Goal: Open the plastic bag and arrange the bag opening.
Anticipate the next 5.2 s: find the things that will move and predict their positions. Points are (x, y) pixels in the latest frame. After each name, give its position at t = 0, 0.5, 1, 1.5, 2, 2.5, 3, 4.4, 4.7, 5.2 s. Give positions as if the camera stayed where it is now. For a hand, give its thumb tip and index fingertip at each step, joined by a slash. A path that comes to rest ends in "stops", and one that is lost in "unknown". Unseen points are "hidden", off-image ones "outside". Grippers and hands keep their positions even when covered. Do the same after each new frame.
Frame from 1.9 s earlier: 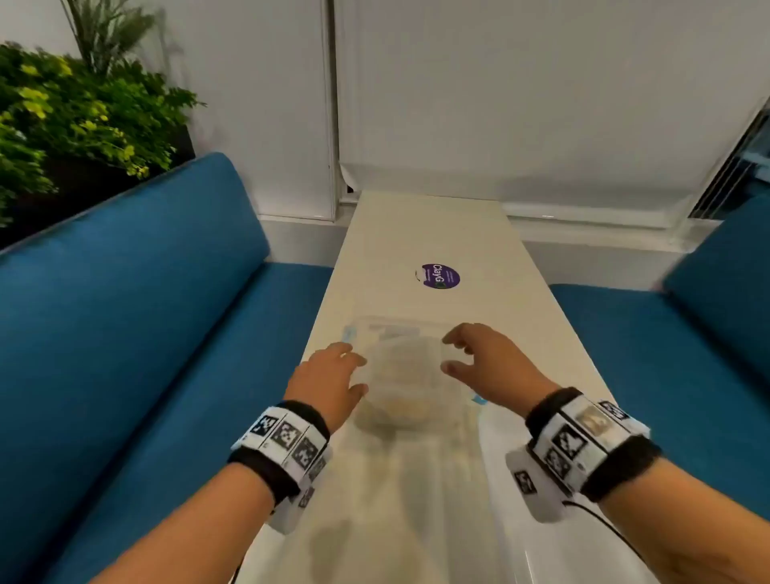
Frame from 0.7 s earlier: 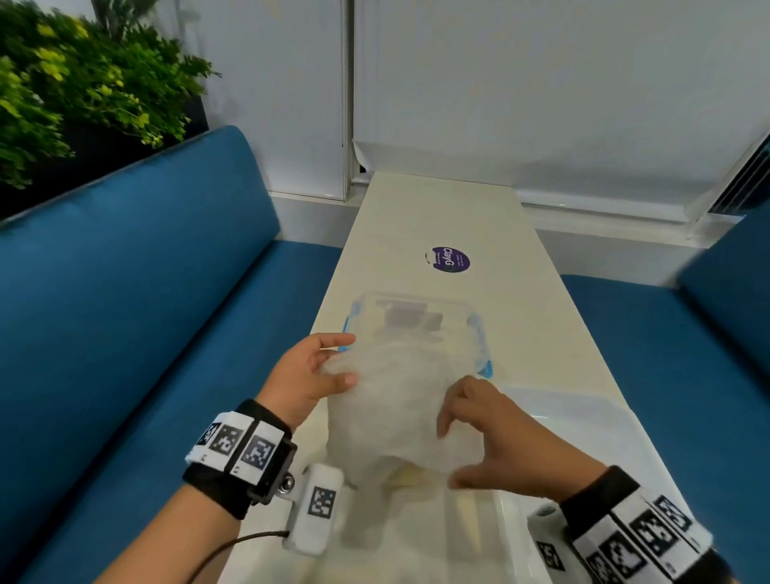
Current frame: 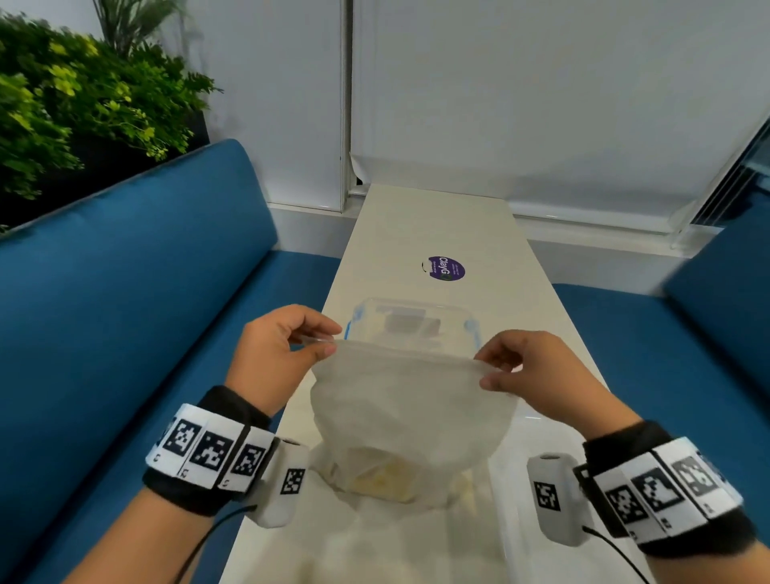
translucent plastic bag: (407, 421) (425, 424) (432, 402) (420, 415) (423, 435) (397, 427) (370, 428) (388, 446) (386, 457) (387, 471)
left hand: (329, 345)/(339, 331) (485, 351)/(474, 346) (348, 325)/(348, 328) (335, 346)/(335, 349) (339, 383)/(331, 390) (319, 333)/(312, 352) (310, 365)/(340, 373) (368, 420)/(375, 434) (340, 410)/(356, 423) (356, 446)/(366, 450)
right hand: (480, 381)/(477, 365) (481, 357)/(486, 355) (528, 339)/(536, 343) (477, 376)/(462, 349) (486, 372)/(466, 377) (458, 385)/(441, 387) (416, 409)/(431, 407) (425, 411)/(410, 399) (404, 452)/(419, 450) (426, 414)/(403, 426)

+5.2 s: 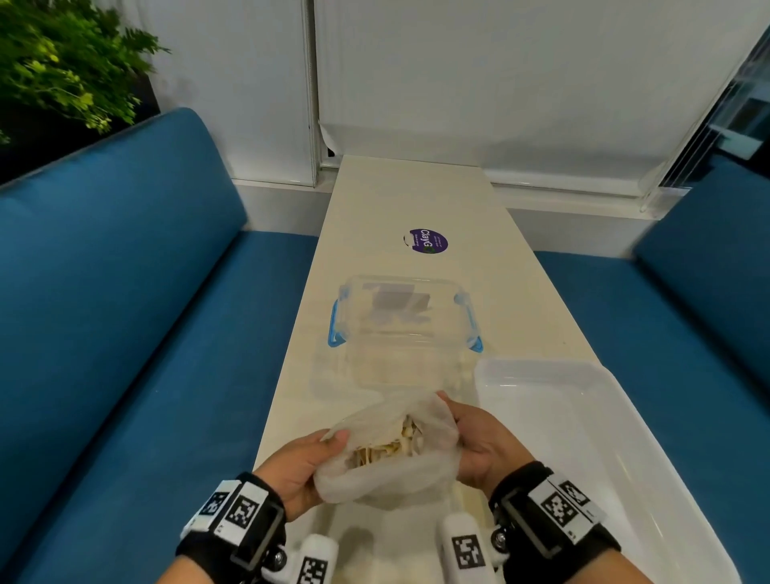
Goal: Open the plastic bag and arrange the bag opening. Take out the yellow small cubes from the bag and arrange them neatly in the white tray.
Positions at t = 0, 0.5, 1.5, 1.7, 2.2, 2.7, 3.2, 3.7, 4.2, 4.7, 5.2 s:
translucent plastic bag: (387, 453) (388, 456) (388, 449) (384, 459) (379, 458) (371, 442) (377, 441) (373, 441) (378, 442) (396, 431) (396, 431)
bunch of yellow-tagged tea bags: hidden hidden hidden hidden hidden hidden hidden hidden hidden (427, 361) (544, 407)
left hand: (354, 431)/(364, 433) (373, 434)/(379, 446) (356, 418)/(360, 404) (348, 428)/(366, 405) (362, 430)/(362, 407) (331, 409)/(359, 379) (351, 412)/(369, 382) (351, 415)/(371, 379) (340, 416)/(364, 375) (376, 333)/(390, 323) (547, 372)/(557, 368)
right hand: (424, 392)/(401, 407) (443, 396)/(425, 400) (430, 404)/(415, 395) (416, 441)/(409, 424) (385, 454)/(391, 388) (380, 452)/(393, 387) (380, 447)/(383, 393) (378, 451)/(370, 389) (393, 417)/(384, 408) (439, 369)/(442, 364) (543, 434)/(533, 350)

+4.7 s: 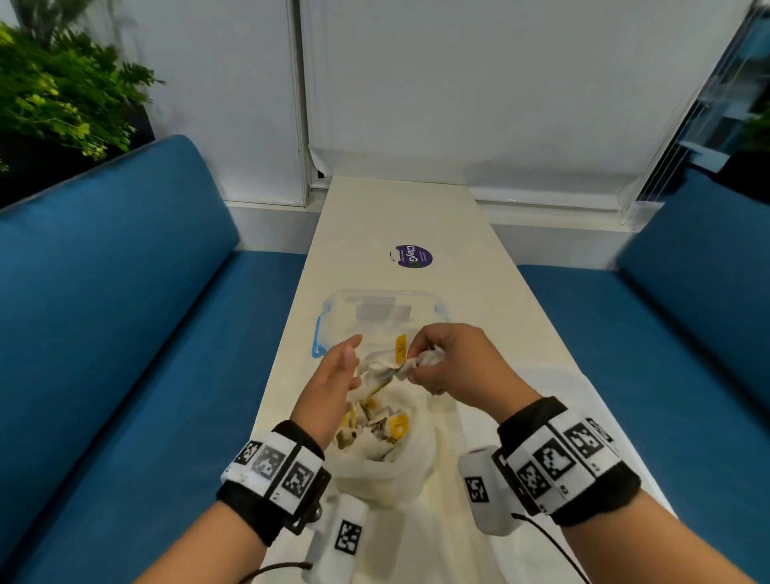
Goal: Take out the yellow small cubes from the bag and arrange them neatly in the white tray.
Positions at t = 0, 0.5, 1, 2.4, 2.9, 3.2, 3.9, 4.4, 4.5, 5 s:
bunch of yellow-tagged tea bags: (399, 365) (511, 406) (545, 449) (475, 437) (464, 441) (466, 444) (465, 435) (487, 446) (480, 450) (458, 455)
yellow-tagged tea bag: hidden hidden hidden (547, 405) (487, 397) (478, 393) stops
yellow-tagged tea bag: hidden hidden hidden hidden hidden hidden hidden (537, 389) (537, 392) (531, 406)
left hand: (350, 339)/(367, 331) (515, 373)/(524, 369) (543, 426)/(547, 406) (479, 418)/(493, 417) (471, 427)/(475, 423) (473, 431)/(472, 424) (473, 422)/(479, 418) (491, 426)/(503, 414) (485, 430)/(491, 414) (463, 434)/(465, 416)
right hand: (411, 373)/(413, 367) (510, 432)/(498, 352) (570, 439)/(565, 415) (555, 396)/(548, 397) (489, 403)/(486, 404) (483, 393)/(478, 394) (490, 388)/(493, 379) (519, 379)/(525, 385) (525, 389)/(531, 390) (516, 395)/(525, 401)

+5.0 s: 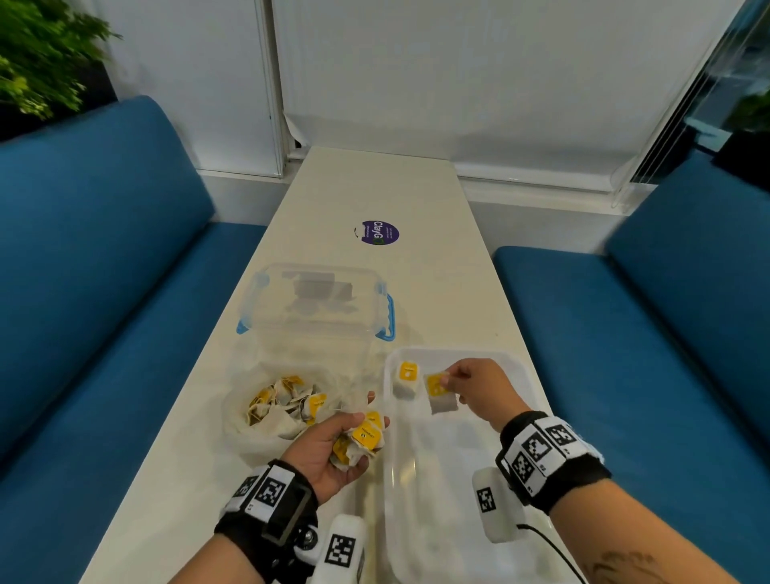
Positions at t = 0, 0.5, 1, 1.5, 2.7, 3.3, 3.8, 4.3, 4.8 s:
bunch of yellow-tagged tea bags: (360, 438) (360, 438) (367, 439) (392, 437) (382, 465) (366, 449) (356, 455) (359, 459) (361, 460)
yellow-tagged tea bag: (439, 391) (406, 392) stops
yellow-tagged tea bag: hidden hidden hidden hidden (402, 448) (439, 398) (409, 417) (405, 406) (405, 406)
left hand: (366, 417)/(375, 399) (365, 421)/(376, 405) (371, 418)/(382, 402) (389, 399)/(405, 392) (394, 420)/(414, 425) (372, 415)/(379, 420) (362, 424)/(368, 431) (366, 426)/(374, 433) (375, 411)/(393, 419)
right hand: (441, 379)/(445, 385) (414, 390)/(417, 394) (419, 369)/(429, 367) (398, 433)/(411, 416) (397, 442)/(406, 444) (437, 382)/(444, 388) (408, 408)/(414, 408) (417, 389)/(426, 380) (384, 424)/(397, 421)

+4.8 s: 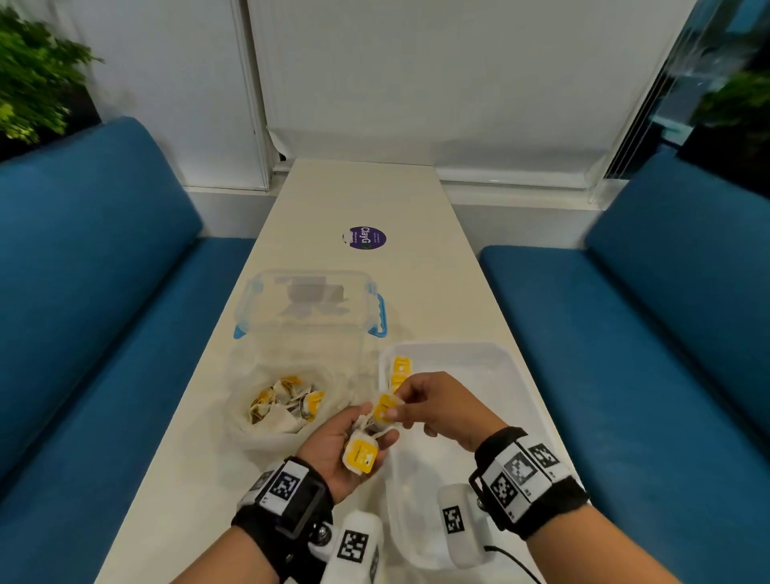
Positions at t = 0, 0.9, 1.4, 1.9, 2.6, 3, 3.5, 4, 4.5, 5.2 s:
bunch of yellow-tagged tea bags: (361, 448) (365, 452) (359, 462) (357, 467) (378, 474) (363, 464) (354, 468) (351, 470) (353, 477) (386, 425)
yellow-tagged tea bag: (385, 409) (425, 409) (403, 417) stops
yellow-tagged tea bag: hidden hidden hidden hidden (402, 424) (419, 414) (425, 417) (408, 443) (403, 435) hidden
left hand: (372, 401)/(389, 408) (374, 410)/(385, 410) (367, 418)/(380, 419) (376, 414)/(387, 418) (393, 403)/(417, 427) (372, 404)/(392, 420) (363, 410)/(383, 424) (360, 412)/(380, 424) (362, 418)/(382, 431) (384, 393)/(380, 381)
right hand: (381, 412)/(393, 408) (427, 391)/(434, 400) (408, 406)/(415, 411) (397, 387)/(405, 388) (415, 415)/(413, 409) (420, 404)/(420, 406) (423, 398)/(433, 406) (414, 433)/(413, 434) (410, 428)/(412, 424) (390, 422)/(403, 411)

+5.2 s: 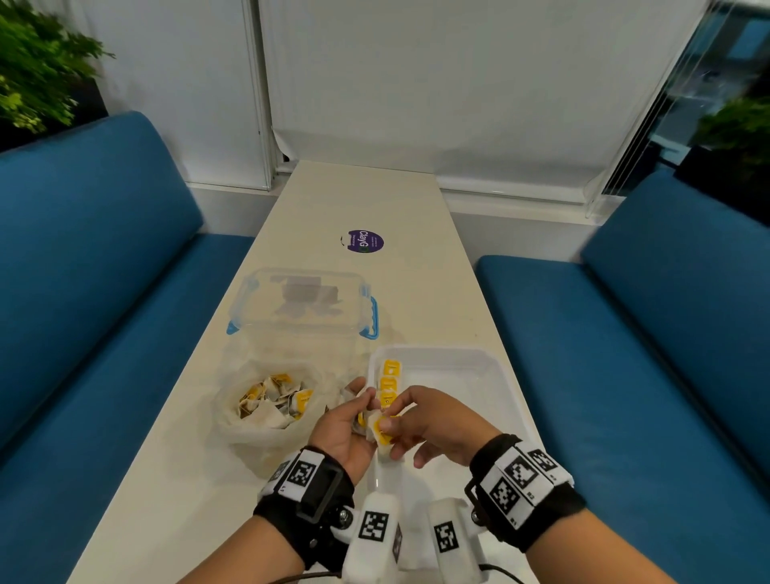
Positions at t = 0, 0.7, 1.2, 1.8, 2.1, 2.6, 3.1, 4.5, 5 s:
bunch of yellow-tagged tea bags: (372, 425) (371, 434) (356, 440) hidden hidden hidden hidden hidden hidden
yellow-tagged tea bag: hidden (390, 423) (373, 437) (410, 436) (395, 465) (389, 454) stops
yellow-tagged tea bag: hidden hidden hidden (348, 447) (343, 448) (342, 444) (353, 423) (414, 445) (397, 475)
left hand: (372, 394)/(368, 382) (376, 422)/(380, 403) (368, 432)/(376, 407) (369, 415)/(373, 418) (359, 413)/(367, 419) (346, 406)/(365, 415) (353, 394)/(369, 387) (351, 419)/(365, 419) (349, 425)/(364, 425)
right hand: (375, 422)/(389, 412) (397, 417)/(398, 403) (385, 442)/(383, 432) (415, 423)/(416, 428) (406, 459)/(402, 461) (394, 444)/(403, 442) (354, 433)/(371, 427) (418, 426)/(416, 430) (399, 458)/(400, 462)

